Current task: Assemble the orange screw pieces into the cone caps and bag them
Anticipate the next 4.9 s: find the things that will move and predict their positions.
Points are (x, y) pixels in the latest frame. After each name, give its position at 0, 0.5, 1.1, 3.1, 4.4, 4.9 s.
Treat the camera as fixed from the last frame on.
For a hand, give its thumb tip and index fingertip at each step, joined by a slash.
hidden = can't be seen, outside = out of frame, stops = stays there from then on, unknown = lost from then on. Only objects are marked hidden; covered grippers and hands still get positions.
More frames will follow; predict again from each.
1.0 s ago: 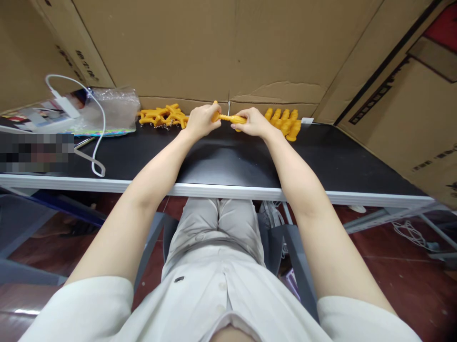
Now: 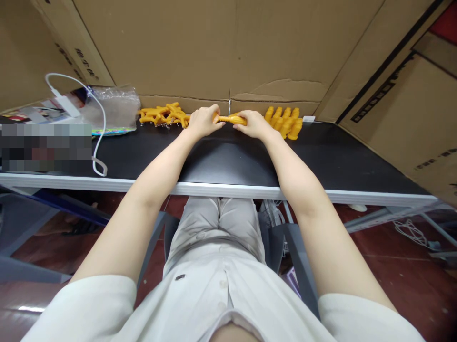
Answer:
orange T-handle corkscrew: (219, 117) (217, 117) (212, 117) (229, 114) stops
orange T-handle corkscrew: hidden hidden hidden (180, 119) (207, 105) (217, 109)
orange cone cap: hidden hidden hidden (266, 132) (235, 125) (234, 123)
left hand: (221, 126)/(219, 115) (218, 124)/(217, 114) (215, 128)/(214, 107) (192, 125)/(191, 119) (210, 101)/(208, 107) (219, 100)/(218, 111)
right hand: (235, 127)/(233, 122) (229, 125)/(233, 116) (222, 121)/(231, 114) (254, 115)/(260, 115) (236, 134)/(234, 126) (233, 131)/(231, 125)

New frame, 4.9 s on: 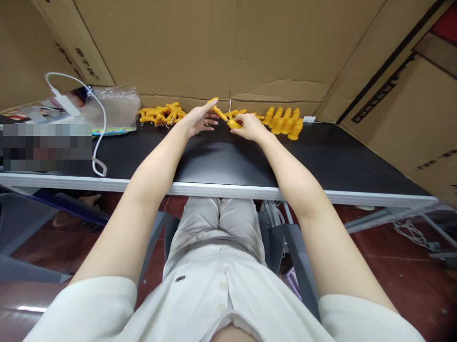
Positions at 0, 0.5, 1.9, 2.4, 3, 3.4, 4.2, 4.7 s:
orange T-handle corkscrew: (217, 109) (217, 122) stops
left hand: (219, 100)/(218, 112) (214, 130)/(218, 118) (213, 124)/(215, 118) (213, 124)/(217, 117) (217, 125)/(216, 116) stops
right hand: (233, 131)/(231, 126) (234, 129)/(231, 122) (235, 105)/(237, 125) (234, 103)/(235, 123) (235, 98)/(233, 124) (239, 98)/(232, 127) (231, 113)/(236, 120) (236, 105)/(238, 121)

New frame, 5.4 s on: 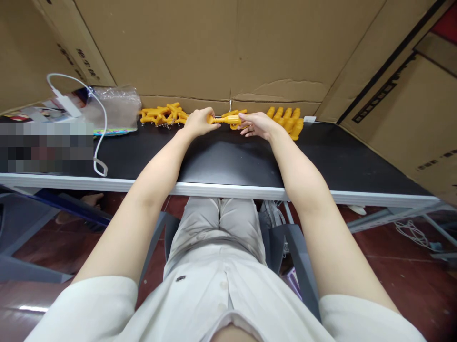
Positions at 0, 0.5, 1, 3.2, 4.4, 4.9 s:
orange T-handle corkscrew: (215, 120) (217, 111) (224, 105) (221, 116) stops
orange cone cap: (233, 120) (238, 108) (232, 112) (227, 122) stops
orange T-handle corkscrew: hidden hidden hidden (184, 118) (187, 99) (186, 103)
left hand: (217, 127)/(214, 118) (219, 128)/(217, 101) (211, 127)/(212, 126) (210, 127)/(212, 127) (191, 100)/(193, 96) (205, 94)/(196, 92)
right hand: (234, 111)/(237, 121) (235, 100)/(240, 106) (231, 117)/(224, 103) (274, 121)/(280, 114) (266, 128)/(273, 118) unknown

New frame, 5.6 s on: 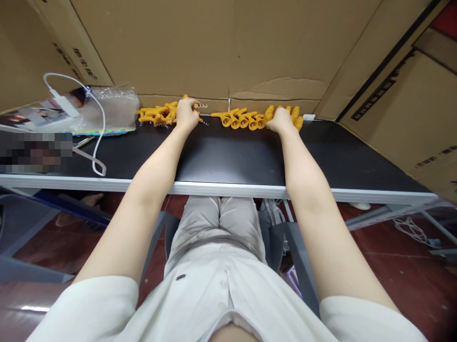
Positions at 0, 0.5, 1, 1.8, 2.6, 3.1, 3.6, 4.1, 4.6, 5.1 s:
orange T-handle corkscrew: (187, 105) (191, 100) (199, 105) (214, 123) (213, 119) stops
orange cone cap: (271, 124) (256, 124) (254, 126) (233, 125) (234, 118) (233, 119) (235, 118) (232, 116) (231, 116) (234, 116)
left hand: (205, 108)/(202, 108) (207, 104)/(204, 95) (204, 114)/(205, 103) (214, 128)/(214, 123) (213, 122)/(214, 117) (211, 124)/(214, 116) (212, 124)/(215, 115) (211, 124)/(213, 114) (215, 122)/(212, 114) (217, 124)/(214, 115)
right hand: (266, 124)/(273, 116) (255, 121)/(256, 121) (250, 126)/(253, 123) (233, 131)/(230, 125) (232, 102)/(238, 122) (235, 106)/(238, 122) (236, 102)/(239, 124) (230, 115)/(236, 116) (228, 107)/(235, 118) (232, 101)/(237, 119)

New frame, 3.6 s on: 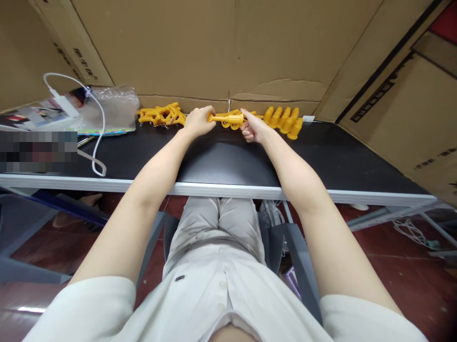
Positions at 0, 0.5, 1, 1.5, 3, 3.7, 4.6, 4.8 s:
orange T-handle corkscrew: (214, 118) (212, 117) (212, 117) (214, 117) (215, 115) (215, 116) (221, 100) (215, 102)
orange cone cap: (235, 119) (232, 117) (230, 117) (234, 117) (238, 116) (236, 120) (233, 100) (221, 111)
left hand: (212, 125)/(215, 115) (211, 124)/(213, 115) (215, 123)/(212, 115) (217, 124)/(214, 116) (216, 122)/(216, 111) (216, 126)/(216, 109) (204, 130)/(205, 127) (205, 129)/(204, 124)
right hand: (236, 104)/(239, 125) (230, 116)/(236, 117) (228, 108)/(234, 119) (232, 102)/(237, 120) (239, 104)/(245, 122) (233, 106)/(235, 123) (227, 103)/(225, 98) (219, 118)/(213, 110)

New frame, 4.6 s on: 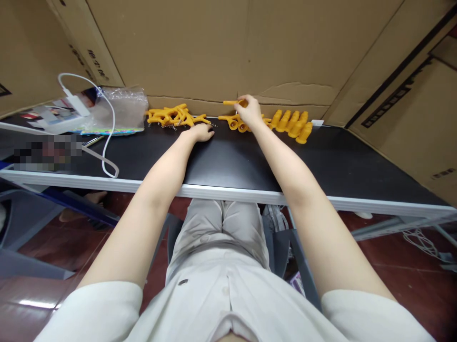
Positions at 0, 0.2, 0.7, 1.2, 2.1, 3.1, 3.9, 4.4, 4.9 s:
orange T-handle corkscrew: (231, 103) (224, 105) (226, 110) (224, 116) stops
orange cone cap: (243, 104) (229, 114) hidden hidden (226, 125) stops
orange T-handle corkscrew: (201, 119) (201, 119) (207, 118) (212, 118) (210, 129) (215, 132) (220, 135) (225, 133) (225, 134)
orange cone cap: (276, 119) (276, 119) (276, 119) (276, 119) (276, 119) (278, 120) (274, 129) (266, 130) (259, 133)
left hand: (212, 133)/(212, 129) (213, 131)/(212, 126) (212, 130)/(214, 129) (210, 127)/(215, 127) (206, 132)/(210, 127) (209, 138)/(217, 126) (213, 136)/(221, 134) (220, 135)/(221, 125) (220, 136)/(221, 133)
right hand: (237, 106)/(234, 101) (227, 121)/(222, 113) (228, 125)/(222, 118) (223, 129)/(222, 120) (260, 116)/(260, 105) (277, 128)/(273, 122) (269, 134)/(273, 131) (261, 137)/(262, 130) (265, 138)/(260, 130)

